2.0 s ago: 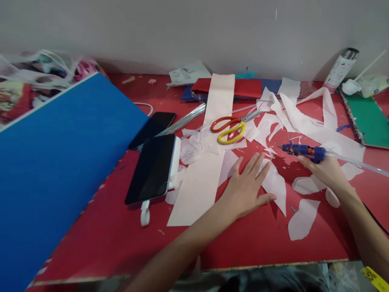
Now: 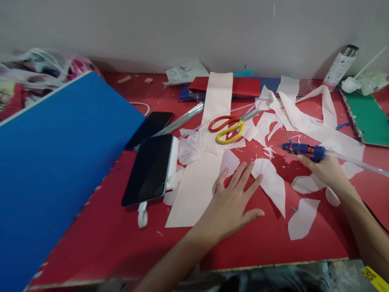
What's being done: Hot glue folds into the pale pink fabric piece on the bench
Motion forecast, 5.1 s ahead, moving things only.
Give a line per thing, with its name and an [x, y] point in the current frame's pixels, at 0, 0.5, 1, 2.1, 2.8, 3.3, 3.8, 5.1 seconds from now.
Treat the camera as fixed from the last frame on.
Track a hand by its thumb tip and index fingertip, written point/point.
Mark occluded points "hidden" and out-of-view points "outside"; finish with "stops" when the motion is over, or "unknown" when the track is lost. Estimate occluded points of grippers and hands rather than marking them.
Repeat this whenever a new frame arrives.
pleated pale pink fabric piece: [271, 182] [272, 182] [273, 182] [276, 180] [276, 180] [275, 181] [270, 173] [267, 177]
left hand: [264, 210]/[262, 175] [263, 209]/[263, 177] [271, 203]/[267, 171] [275, 184]/[269, 161] [274, 182]/[269, 162] [275, 197]/[273, 166] [278, 195]/[278, 199] [239, 166]/[237, 172]
right hand: [298, 156]/[308, 164] [297, 156]/[305, 163] [297, 155]/[301, 160] [297, 156]/[299, 160] [296, 156]/[296, 152] [297, 157]/[296, 151] [297, 156]/[302, 161] [299, 155]/[307, 163]

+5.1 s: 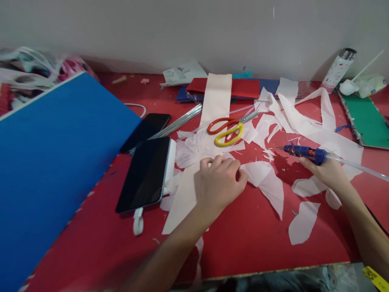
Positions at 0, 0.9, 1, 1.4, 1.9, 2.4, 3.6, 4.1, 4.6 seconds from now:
pleated pale pink fabric piece: [267, 180] [264, 175] [262, 174] [263, 174] [265, 177] stops
left hand: [239, 169]/[237, 176] [269, 192]/[264, 188] [270, 193]/[265, 182] [268, 193]/[265, 177] [268, 193]/[264, 172] [270, 197]/[265, 170] [266, 194]/[270, 178] [267, 196]/[269, 176] [268, 198]/[268, 175]
right hand: [299, 158]/[307, 165] [298, 159]/[304, 163] [298, 159]/[302, 162] [298, 159]/[304, 164] [298, 159]/[304, 165] [297, 159]/[303, 164] [297, 159]/[303, 165] [297, 160]/[299, 160] [297, 159]/[299, 161]

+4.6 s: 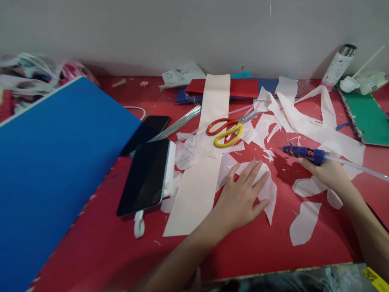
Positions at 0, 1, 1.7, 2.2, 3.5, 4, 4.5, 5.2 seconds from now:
blue hot glue gun: [306, 153] [307, 153] [306, 153] [306, 154] [332, 136] [333, 136] [333, 136] [329, 138]
left hand: [269, 198]/[269, 175] [270, 199]/[266, 183] [269, 198]/[265, 179] [269, 198]/[266, 178] [277, 139]/[274, 137] [286, 137]/[287, 137] [273, 136]/[274, 137] [252, 177]/[260, 171]
right hand: [297, 159]/[300, 160] [297, 159]/[303, 163] [296, 160]/[302, 163] [298, 161]/[304, 167] [323, 139]/[322, 146] [325, 137]/[322, 144] [325, 138]/[321, 143] [318, 141]/[318, 148]

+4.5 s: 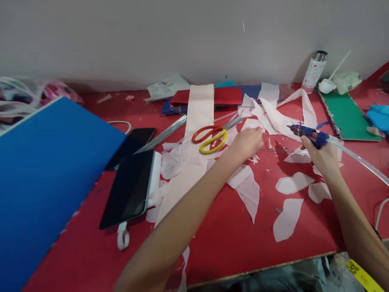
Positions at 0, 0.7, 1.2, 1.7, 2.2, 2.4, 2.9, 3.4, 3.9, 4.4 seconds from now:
blue hot glue gun: [311, 135] [308, 137] [306, 138] [306, 138] [304, 140] [302, 140] [302, 140] [302, 141] [297, 146] [295, 147]
thin metal wire: [267, 143] hidden hidden hidden hidden [242, 180] [241, 180] [237, 182] stops
left hand: [257, 140]/[259, 140] [236, 181]/[245, 175] [240, 184]/[246, 184] [238, 182]/[242, 182] [233, 196]/[241, 185] [233, 195]/[243, 184] [234, 198]/[240, 187] [230, 201]/[235, 190] stops
right hand: [303, 137]/[303, 143] [298, 141]/[301, 147] [297, 142]/[300, 150] [297, 142]/[300, 150] [293, 144]/[298, 152] [293, 144]/[298, 152] [293, 145]/[297, 153] [292, 146]/[298, 155] [289, 151]/[293, 157] [287, 152]/[291, 158]

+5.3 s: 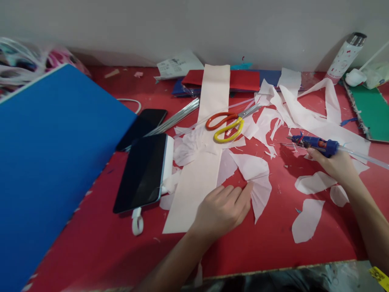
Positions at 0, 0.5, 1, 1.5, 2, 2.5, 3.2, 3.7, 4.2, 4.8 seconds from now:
blue hot glue gun: [317, 144] [316, 143] [316, 144] [316, 144] [314, 150] [301, 166] [297, 174] stops
left hand: [247, 194]/[252, 183] [247, 194]/[253, 182] [246, 193]/[251, 182] [247, 201]/[250, 192] [257, 208]/[261, 192] [259, 211]/[264, 193] [258, 211]/[263, 196] stops
right hand: [308, 149]/[311, 156] [308, 149]/[310, 156] [307, 150]/[310, 156] [308, 150]/[310, 157] [305, 157]/[310, 163] [295, 174]/[298, 174] [291, 184]/[292, 179] [291, 184]/[292, 178] [292, 184]/[295, 181] [292, 182]/[300, 184]

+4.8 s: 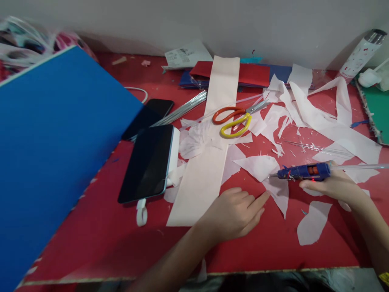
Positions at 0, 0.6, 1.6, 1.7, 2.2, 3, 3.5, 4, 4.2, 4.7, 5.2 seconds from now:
blue hot glue gun: [306, 172] [310, 170] [316, 167] [317, 167] [317, 168] [315, 168] [316, 166] [314, 168] [313, 168] [313, 169] [306, 173]
right hand: [299, 183]/[306, 185] [302, 180]/[309, 179] [309, 176]/[311, 173] [309, 176]/[313, 173] [309, 176]/[315, 175] [306, 178]/[314, 175] [309, 175]/[315, 176] [306, 178]/[316, 180] [306, 177]/[313, 177] [305, 177]/[312, 175] [298, 185]/[310, 186]

